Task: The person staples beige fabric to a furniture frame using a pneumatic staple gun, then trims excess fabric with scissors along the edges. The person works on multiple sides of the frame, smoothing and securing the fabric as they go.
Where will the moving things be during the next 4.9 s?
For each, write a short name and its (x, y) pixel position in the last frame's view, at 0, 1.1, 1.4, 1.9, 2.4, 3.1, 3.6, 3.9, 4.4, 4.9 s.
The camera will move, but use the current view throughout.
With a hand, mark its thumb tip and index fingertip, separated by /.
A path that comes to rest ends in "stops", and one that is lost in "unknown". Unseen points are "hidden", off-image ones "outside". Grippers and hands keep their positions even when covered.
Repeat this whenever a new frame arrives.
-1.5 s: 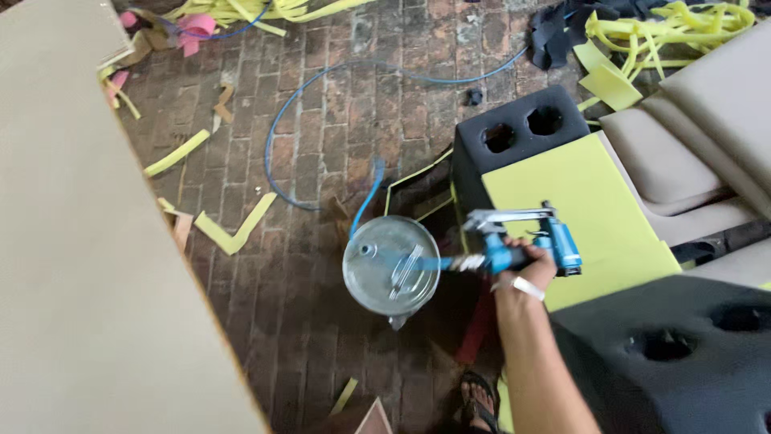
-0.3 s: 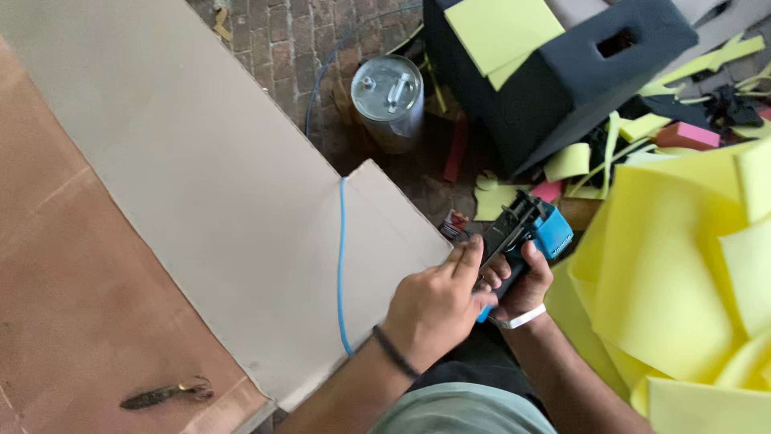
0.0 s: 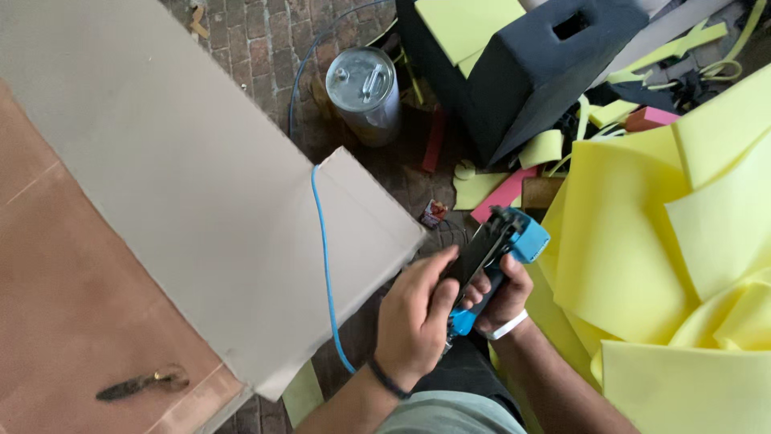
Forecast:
blue pneumatic staple gun: (494, 263) outside outside (357, 391) (344, 363) (335, 364) (317, 366) (304, 364) (296, 367) (290, 373)
blue air hose: (326, 265) (497, 333) (389, 361) (352, 403) (333, 424) (329, 424) (348, 397) (359, 380) (357, 371) (351, 376)
left hand: (452, 281)/(453, 263) (330, 421)/(339, 416) (285, 412)/(295, 404) (287, 375)/(284, 371) (271, 359)/(277, 357) (268, 363)/(276, 359) (264, 339)/(271, 335) (255, 337)/(260, 335) (253, 338)/(254, 335) (247, 372)/(247, 366)
right hand: (516, 256)/(492, 283) outside/(460, 431) outside (345, 411)/(355, 398) (352, 344)/(356, 366) (341, 347)/(347, 365) (326, 352)/(332, 366) (310, 349)/(316, 362) (299, 352)/(305, 365) (292, 356)/(284, 370)

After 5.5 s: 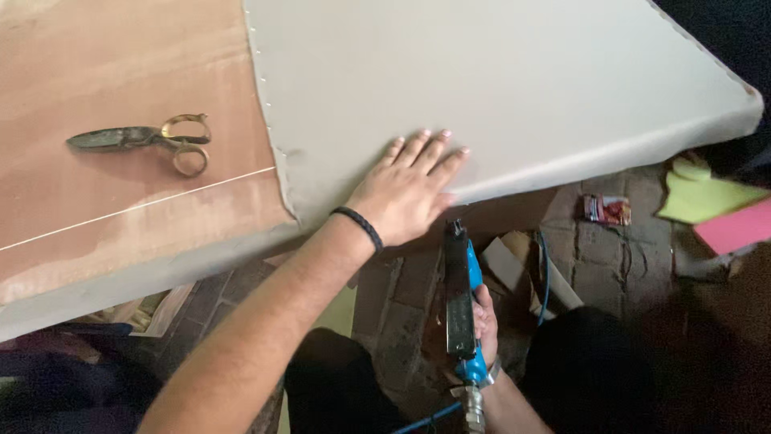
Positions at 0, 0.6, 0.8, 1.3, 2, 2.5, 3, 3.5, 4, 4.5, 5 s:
blue pneumatic staple gun: (465, 304) (451, 278) (444, 280) (398, 291) (551, 267) (682, 249) (654, 244) (656, 216) (631, 243) (596, 234) (618, 228)
blue air hose: (428, 420) (408, 421) (392, 427) (386, 432) (499, 389) (618, 373) (597, 367) (600, 341) (593, 369) (568, 364) (574, 355)
left hand: (454, 187)/(458, 136) (422, 195)/(459, 150) (391, 217)/(418, 155) (338, 200)/(354, 134) (520, 175)/(526, 122) (727, 122)/(725, 93) (670, 146)/(715, 100) (668, 136)/(717, 87) (636, 164)/(665, 113) (615, 164)/(671, 111) (627, 148)/(682, 106)
right hand: (482, 283)/(484, 314) (464, 257)/(443, 263) (459, 261)/(451, 277) (409, 255)/(412, 285) (589, 255)/(547, 245) (734, 252)/(691, 229) (695, 242)/(668, 225) (699, 202)/(679, 229) (671, 236)/(656, 252) (635, 220)/(622, 249) (660, 216)/(642, 236)

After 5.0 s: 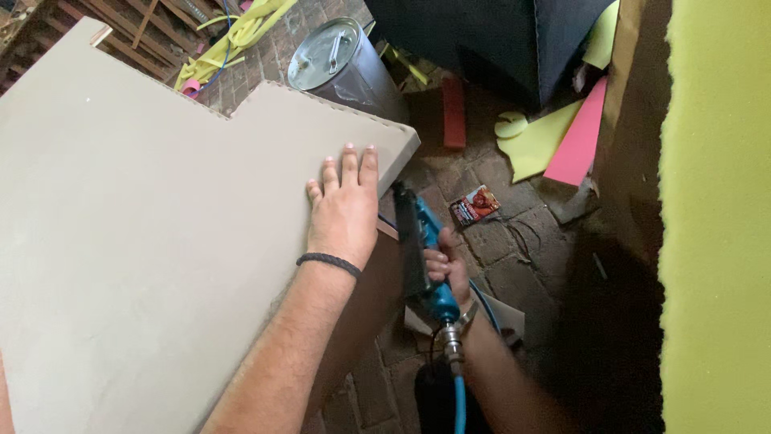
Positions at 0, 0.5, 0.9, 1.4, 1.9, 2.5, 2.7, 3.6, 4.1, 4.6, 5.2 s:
blue pneumatic staple gun: (422, 253) (421, 246) (407, 297) (385, 300) (370, 335) (357, 359) (340, 374) outside outside outside (330, 396)
blue air hose: (460, 405) (469, 401) outside outside outside outside outside outside outside outside outside
left hand: (361, 199)/(365, 146) (370, 221)/(359, 158) (327, 248)/(327, 189) (329, 261)/(325, 197) (289, 298)/(283, 244) (257, 348)/(244, 283) (235, 345)/(239, 288) (126, 407)/(124, 360) outside/(65, 400) outside/(34, 395) (140, 429)/(97, 378)
right hand: (447, 218)/(440, 248) (447, 218)/(447, 252) (428, 262)/(433, 301) (403, 265)/(406, 302) (392, 297)/(395, 338) (370, 314)/(379, 358) (351, 324)/(361, 371) (272, 386)/outside outside outside (335, 355)/(346, 400)

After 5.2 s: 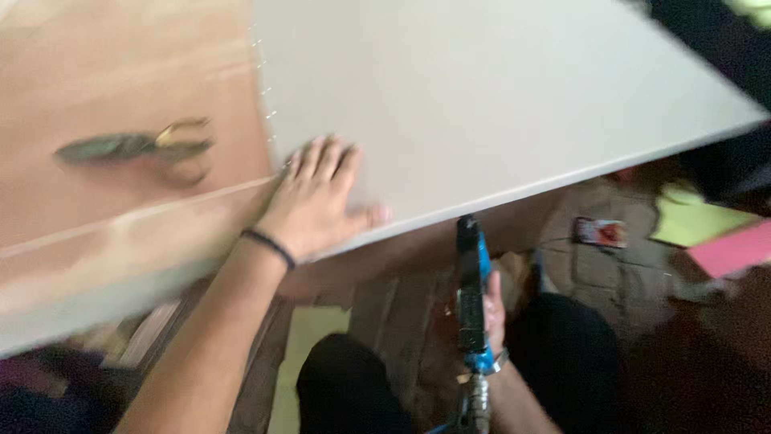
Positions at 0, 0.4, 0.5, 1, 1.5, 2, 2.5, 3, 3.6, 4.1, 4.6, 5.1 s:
blue pneumatic staple gun: (475, 295) (596, 248) (629, 237) (709, 228) (760, 216) hidden hidden outside outside outside outside outside
brass-handled scissors: (145, 146) (145, 146) (145, 146) (145, 146) (145, 146) (145, 146) (133, 172) (146, 230) (518, 89) outside outside outside
blue air hose: (474, 405) (544, 372) (564, 359) (594, 344) (530, 356) outside hidden outside outside outside outside outside
left hand: (385, 208)/(358, 146) (474, 194)/(511, 137) (471, 196)/(511, 142) (471, 206)/(509, 145) (489, 214)/(517, 152) (355, 309)/(359, 298) (173, 115)/(199, 157) (201, 173)/(208, 209) (558, 38)/(555, 54) outside outside outside
right hand: (499, 269)/(493, 307) (624, 231)/(608, 263) (652, 222)/(635, 248) (754, 219)/(706, 204) outside/(741, 189) unknown

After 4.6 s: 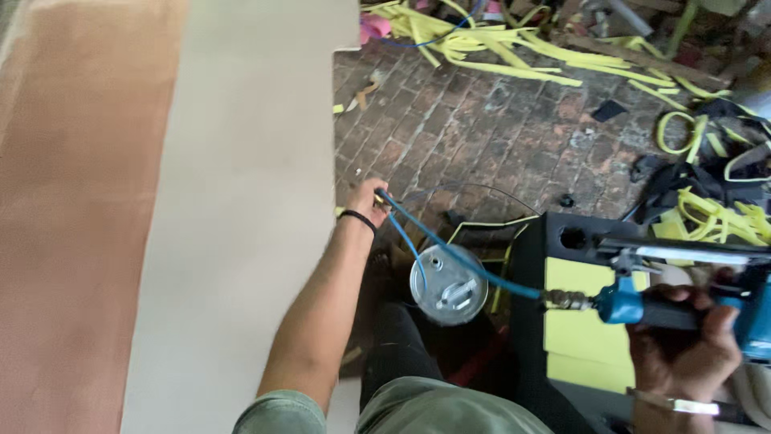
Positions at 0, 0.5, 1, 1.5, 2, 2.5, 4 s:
blue pneumatic staple gun: (687, 295) (548, 163) (555, 166) (529, 37) outside outside outside
brass-handled scissors: (381, 197) outside outside outside outside outside hidden
blue air hose: (452, 253) (381, 114) (394, 99) (411, 14) outside outside (625, 13)
left hand: (389, 170)/(385, 173) (383, 22)/outside outside outside outside outside outside
right hand: (732, 314)/(704, 306) (571, 157)/(566, 162) (569, 168)/(565, 163) (538, 40)/(533, 41) outside outside (654, 34)/(646, 41)

